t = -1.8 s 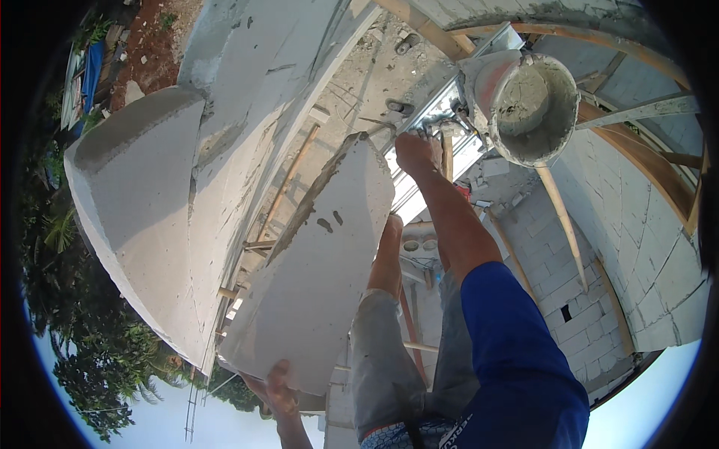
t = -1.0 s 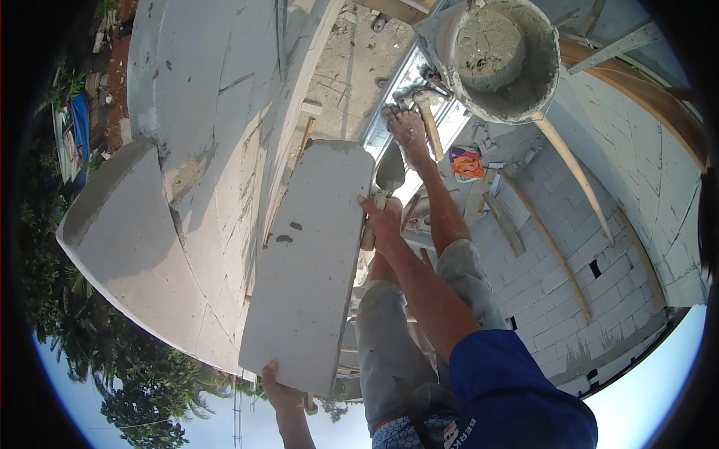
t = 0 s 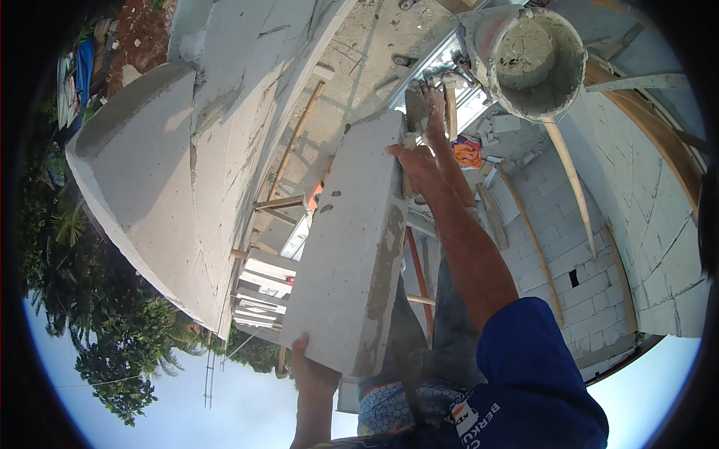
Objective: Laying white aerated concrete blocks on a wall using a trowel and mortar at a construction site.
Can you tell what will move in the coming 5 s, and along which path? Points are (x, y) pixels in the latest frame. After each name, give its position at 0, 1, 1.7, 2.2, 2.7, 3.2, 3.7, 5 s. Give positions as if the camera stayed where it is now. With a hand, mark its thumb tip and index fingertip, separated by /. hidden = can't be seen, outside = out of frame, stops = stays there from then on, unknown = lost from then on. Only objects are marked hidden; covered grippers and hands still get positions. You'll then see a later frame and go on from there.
white aerated concrete block: (349, 245) (367, 239) (370, 244) (358, 248) (362, 242) (364, 239) (347, 229) (319, 231)
wooden-handled trowel: (413, 121) (415, 116) (423, 151) (425, 147) (422, 132) (409, 263) (365, 280) (396, 129)
left hand: (302, 334)/(315, 316) (328, 330)/(352, 312) (330, 337)/(356, 323) (381, 339)/(333, 321) (382, 332)/(345, 315) (361, 317)/(317, 301) (345, 323)/(286, 304) (340, 326)/(267, 305)
right hand: (388, 144)/(399, 153) (394, 140)/(416, 131) (401, 178)/(412, 185) (401, 171)/(426, 144) (407, 165)/(437, 134) (427, 301)/(437, 284) (414, 300)/(423, 283) (419, 168)/(424, 155)

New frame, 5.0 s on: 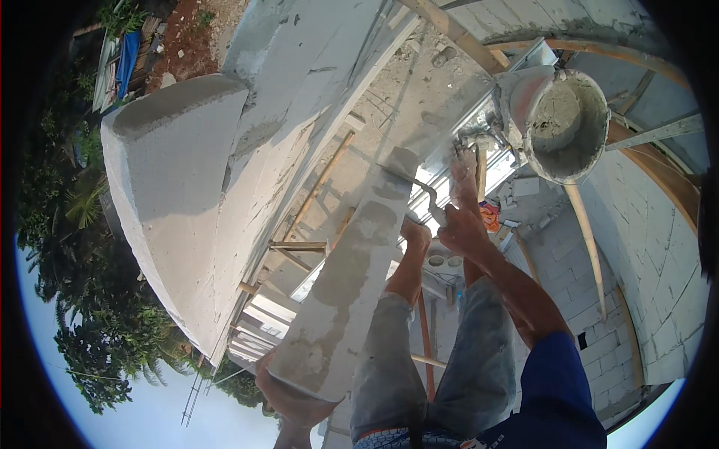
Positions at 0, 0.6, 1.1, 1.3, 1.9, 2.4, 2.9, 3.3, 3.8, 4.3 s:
white aerated concrete block: (340, 281) (339, 285) (352, 281) (336, 298) (338, 311) (350, 279) (355, 275) (353, 269) (356, 267) (359, 268)
wooden-handled trowel: (422, 187) (410, 184) (447, 166) (434, 210) (418, 237) (477, 185) (580, 173) (580, 142) (546, 138) (566, 141)
left hand: (350, 378)/(277, 346) (307, 374)/(279, 370) (319, 369)/(274, 355) (341, 374)/(275, 349) (343, 369)/(285, 348) (341, 373)/(283, 357) (344, 367)/(295, 345) (334, 372)/(284, 341) (335, 374)/(287, 349) (343, 367)/(296, 346)
right hand: (442, 228)/(447, 216) (429, 217)/(434, 209) (459, 199)/(463, 184) (446, 265)/(450, 244) (438, 285)/(446, 272) (474, 217)/(487, 207) (570, 221)/(586, 211) (582, 182)/(589, 174) (544, 167)/(553, 155) (566, 185)/(569, 177)

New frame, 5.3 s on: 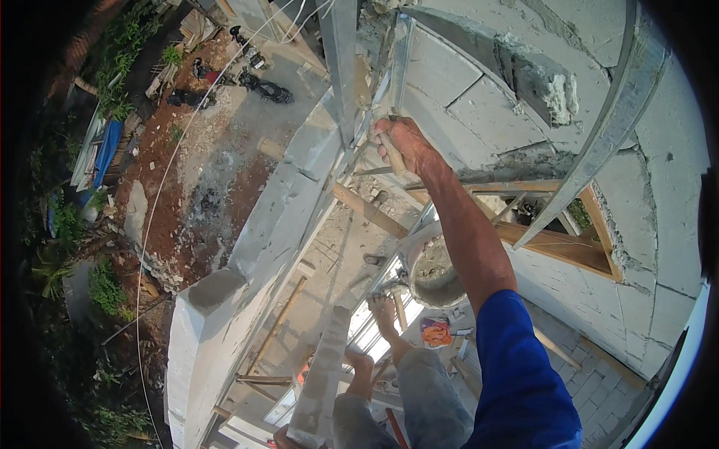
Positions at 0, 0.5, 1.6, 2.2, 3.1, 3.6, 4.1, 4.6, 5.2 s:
wooden-handled trowel: (379, 126) (368, 109) (374, 106) (373, 90) (457, 279) (440, 283) (441, 188) (361, 92) (368, 79)
left hand: (282, 434)/(295, 423) (293, 438)/(297, 430) (311, 438)/(298, 427) (320, 440)/(310, 431) (318, 445)/(282, 428) (318, 443)/(283, 429) (333, 437)/(294, 426) (340, 441)/(298, 431) (341, 440)/(297, 434)
right hand: (377, 124)/(376, 129) (370, 103)/(358, 115) (377, 104)/(366, 118) (399, 126)/(399, 109) (470, 303)/(476, 291) (458, 305)/(462, 294) (469, 217)/(469, 200) (415, 91)/(397, 81) (415, 95)/(405, 75)

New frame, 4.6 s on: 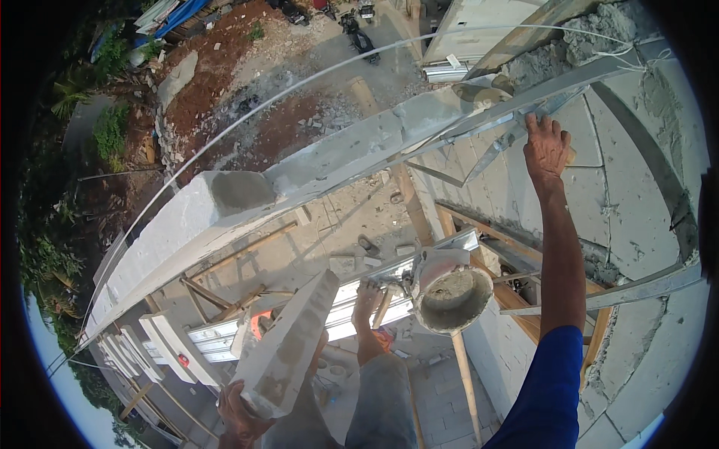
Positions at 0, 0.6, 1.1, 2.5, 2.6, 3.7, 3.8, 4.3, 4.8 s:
wooden-handled trowel: (494, 103) (509, 98) (507, 100) (448, 303) (448, 300) (408, 133) (403, 135) (368, 160) (420, 273)
right hand: (537, 136)/(531, 118) (538, 140)/(540, 119) (532, 137)/(536, 126) (450, 325)/(457, 322) (450, 326)/(457, 323) (405, 145)/(395, 152) (400, 148)/(390, 155) (367, 177)/(353, 186) (406, 308)/(409, 301)

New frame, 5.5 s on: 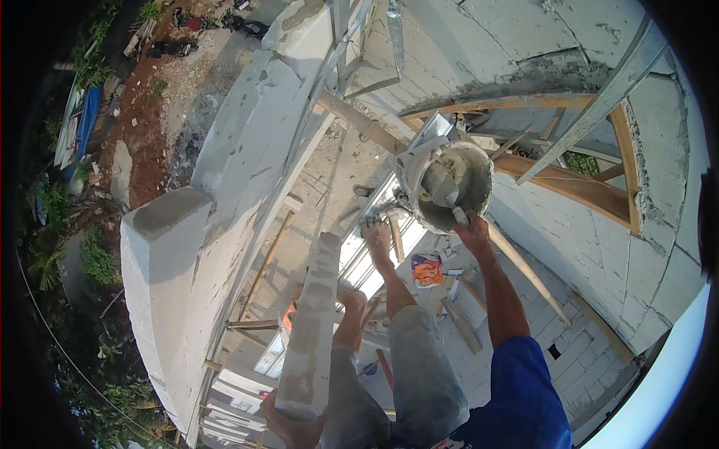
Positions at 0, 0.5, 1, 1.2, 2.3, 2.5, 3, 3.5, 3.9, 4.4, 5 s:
white aerated concrete block: (311, 326) (311, 326) (309, 333) (307, 330) (312, 327) (316, 327) (319, 322) (307, 332) (299, 337) (305, 330) (312, 327)
wooden-handled trowel: (449, 193) (441, 177) (305, 19) (322, 27) (438, 151) (479, 191) (453, 194) (395, 130) (261, 99) (243, 132) (471, 184)
left hand: (317, 408)/(273, 391) (331, 401)/(284, 387) (346, 397)/(294, 391) (349, 397)/(297, 390) (339, 402)/(295, 392) (338, 402)/(288, 393) (332, 406)/(284, 390) (340, 399)/(287, 391) (347, 396)/(297, 391) (344, 397)/(299, 390) (336, 398)/(292, 390)
right hand: (455, 224)/(462, 214) (458, 214)/(465, 202) (373, 24)/(358, 12) (362, 24)/(338, 18) (461, 186)/(467, 172) (489, 218)/(495, 208) (469, 221)/(473, 209) (445, 153)/(437, 131) (300, 82)/(280, 76) (268, 122)/(254, 115) (482, 218)/(490, 201)

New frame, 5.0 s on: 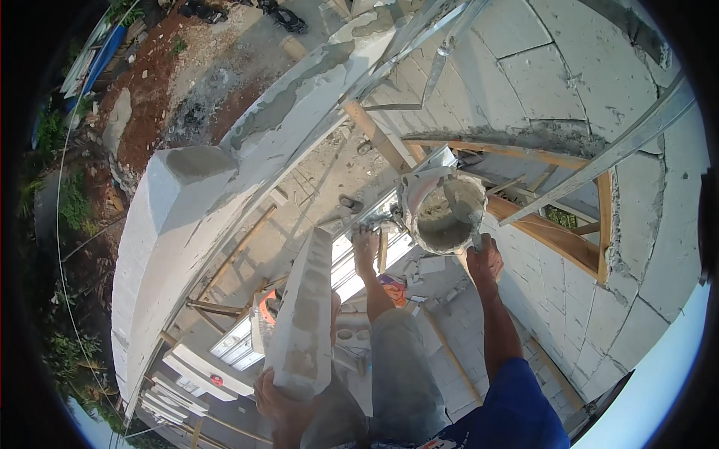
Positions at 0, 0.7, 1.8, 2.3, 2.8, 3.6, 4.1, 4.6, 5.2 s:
wooden-handled trowel: (467, 213) (447, 225) (283, 121) (306, 111) (279, 155) (366, 63) (369, 63) (367, 53) (368, 46)
left hand: (313, 385)/(274, 370) (310, 387)/(271, 366) (328, 385)/(290, 373) (326, 386)/(286, 373) (324, 386)/(284, 371) (317, 384)/(278, 368) stops
right hand: (471, 244)/(481, 232) (458, 254)/(460, 245) (315, 119)/(300, 107) (346, 149)/(345, 128) (313, 194)/(316, 177) (392, 94)/(400, 84) (372, 104)/(387, 107) (356, 91)/(370, 98) (357, 75)/(368, 80)

